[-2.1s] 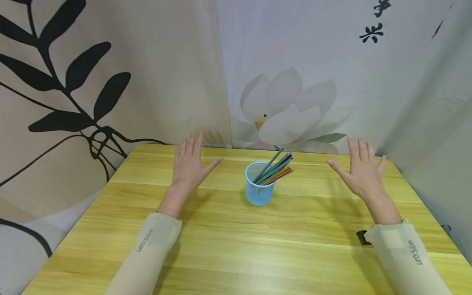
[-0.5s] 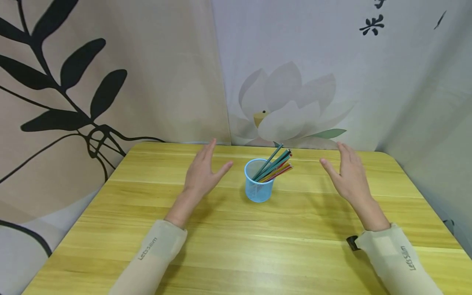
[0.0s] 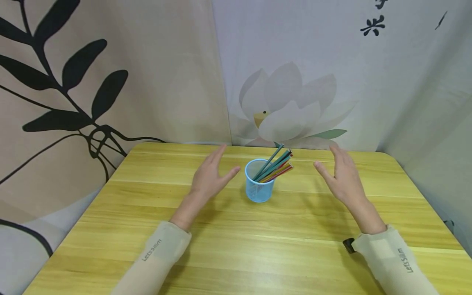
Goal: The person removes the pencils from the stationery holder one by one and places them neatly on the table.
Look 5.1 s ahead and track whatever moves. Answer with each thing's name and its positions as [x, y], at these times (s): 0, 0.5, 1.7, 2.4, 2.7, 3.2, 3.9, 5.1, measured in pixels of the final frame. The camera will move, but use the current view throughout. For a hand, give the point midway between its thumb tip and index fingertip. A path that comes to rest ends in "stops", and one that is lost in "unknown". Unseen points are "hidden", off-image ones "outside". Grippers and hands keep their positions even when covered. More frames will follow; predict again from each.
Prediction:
yellow pencil: hidden hidden hidden [278, 173] [278, 173] [278, 172] [284, 169] [301, 158]
left hand: [228, 155] [235, 160] [246, 170] stops
right hand: [319, 153] [307, 157] [287, 167] [284, 169] [284, 170] [284, 169] [295, 160] [320, 142]

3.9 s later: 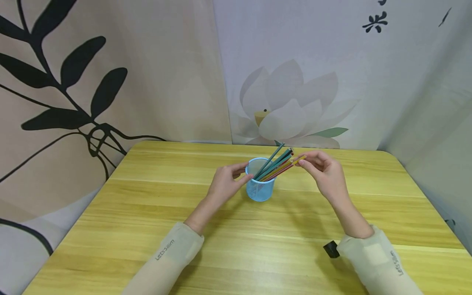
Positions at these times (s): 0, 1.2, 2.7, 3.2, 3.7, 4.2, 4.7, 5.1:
yellow pencil: [285, 168] [302, 157] [324, 164] [322, 169] [318, 174] [313, 179] [311, 183] [311, 187]
right hand: [295, 159] [322, 141] [333, 136] [327, 139] [320, 143] [311, 149] [309, 154] [306, 158]

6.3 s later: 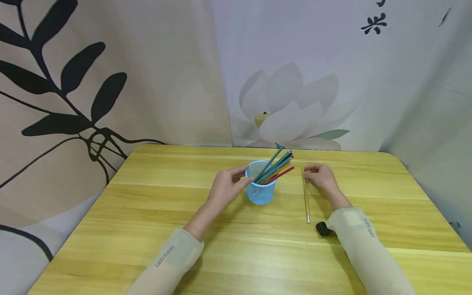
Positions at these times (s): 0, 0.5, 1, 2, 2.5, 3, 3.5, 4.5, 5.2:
right hand: [299, 171] [298, 172] [298, 172] [303, 167] [301, 165] [296, 168] [292, 172] [282, 176] [279, 176]

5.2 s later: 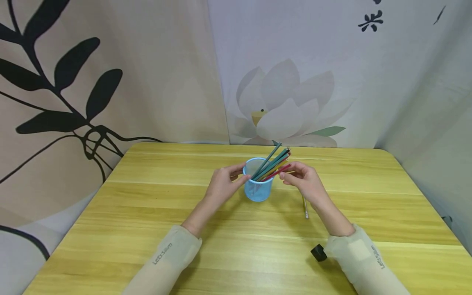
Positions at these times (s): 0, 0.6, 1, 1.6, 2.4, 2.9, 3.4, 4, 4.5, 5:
red pencil: [277, 172] [278, 171] [280, 169] [284, 165] [295, 158] [309, 151] [313, 153] [318, 156] [321, 163] [323, 169]
right hand: [277, 173] [279, 171] [283, 167] [291, 158] [308, 148] [320, 142] [323, 143] [326, 145] [327, 148] [325, 152]

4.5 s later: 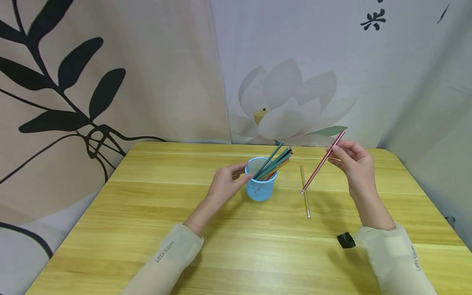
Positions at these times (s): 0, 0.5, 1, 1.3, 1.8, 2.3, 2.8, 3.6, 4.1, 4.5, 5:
red pencil: [323, 162] [325, 168] [325, 171] [326, 173] [324, 180] [321, 182] [320, 185] [317, 188] [316, 190] stops
right hand: [329, 147] [327, 151] [326, 153] [325, 155] [323, 159] [319, 162] [315, 165] [310, 171] stops

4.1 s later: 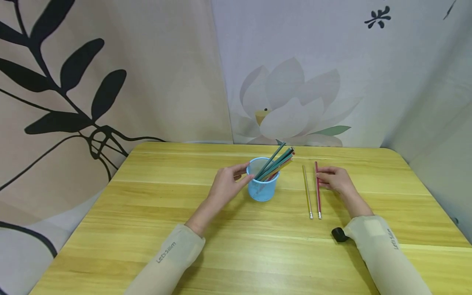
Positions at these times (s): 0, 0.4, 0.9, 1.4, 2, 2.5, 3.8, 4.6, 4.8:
right hand: [312, 173] [311, 174] [310, 174] [310, 176] [310, 175] [309, 173] [307, 172] [300, 174] [297, 175]

